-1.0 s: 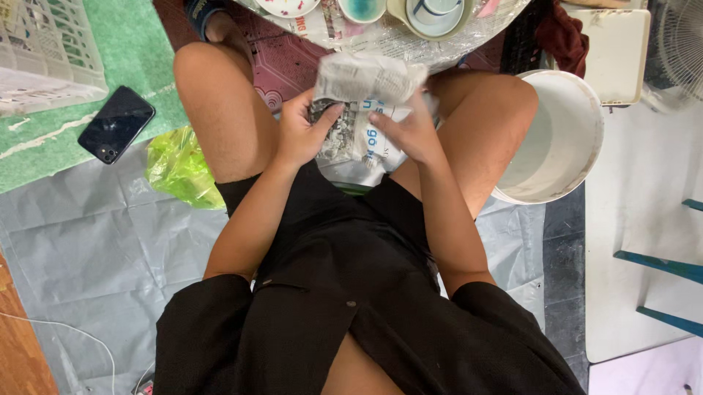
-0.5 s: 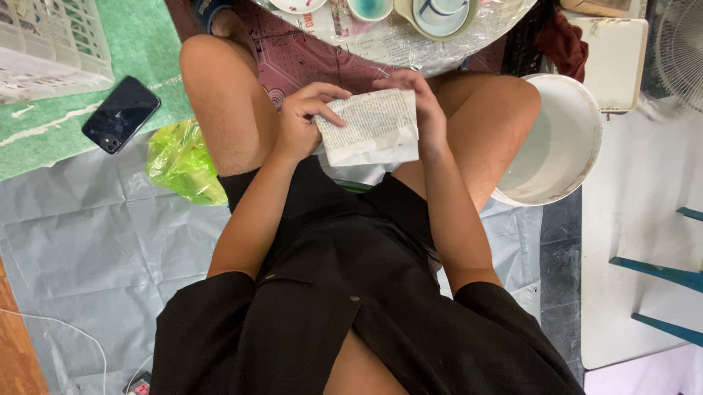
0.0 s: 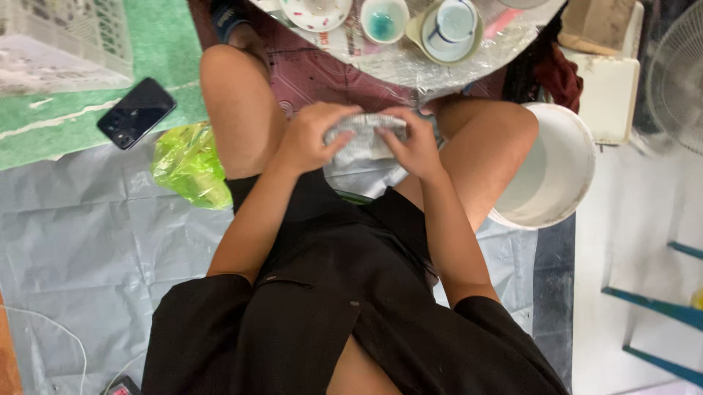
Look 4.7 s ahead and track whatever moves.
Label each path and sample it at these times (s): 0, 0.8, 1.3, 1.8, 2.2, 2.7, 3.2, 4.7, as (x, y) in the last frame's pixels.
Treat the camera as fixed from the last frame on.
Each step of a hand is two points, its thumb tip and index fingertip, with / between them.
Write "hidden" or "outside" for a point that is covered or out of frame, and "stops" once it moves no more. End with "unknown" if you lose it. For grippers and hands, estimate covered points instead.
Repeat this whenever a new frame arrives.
left hand: (347, 133)/(354, 113) outside unknown
right hand: (381, 131)/(384, 116) (298, 155)/(282, 143) (272, 174)/(260, 164) (282, 174)/(266, 161) (332, 134)/(320, 115) outside outside outside

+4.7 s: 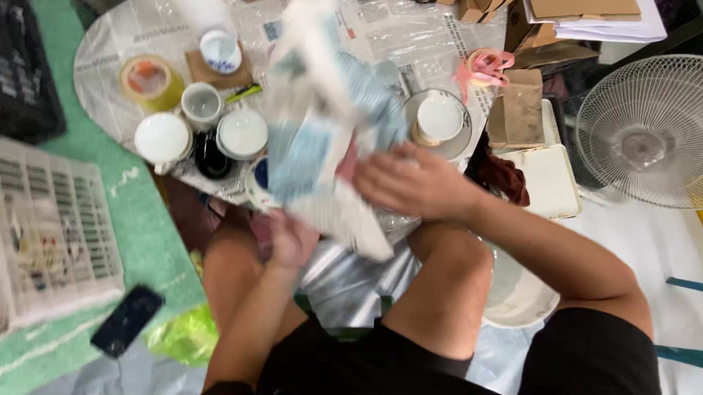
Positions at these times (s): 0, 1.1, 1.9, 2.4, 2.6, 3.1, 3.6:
blue and white newspaper sheet: (324, 132) (272, 211) (346, 279) (337, 242) (342, 240) (330, 350) outside
pink plate: (349, 162) (420, 176) (439, 67) hidden hidden hidden hidden
left hand: (280, 209)/(308, 176) (261, 242)/(275, 217) (297, 271)/(304, 250) (303, 270)/(305, 240) (312, 249)/(312, 222) (316, 317)/(315, 288) (270, 360)/(260, 334)
right hand: (383, 178)/(360, 168) (453, 166)/(449, 147) (455, 45)/(451, 55) (468, 70)/(469, 62) (421, 234)/(401, 185) (344, 332)/(352, 295) (303, 368)/(300, 341)

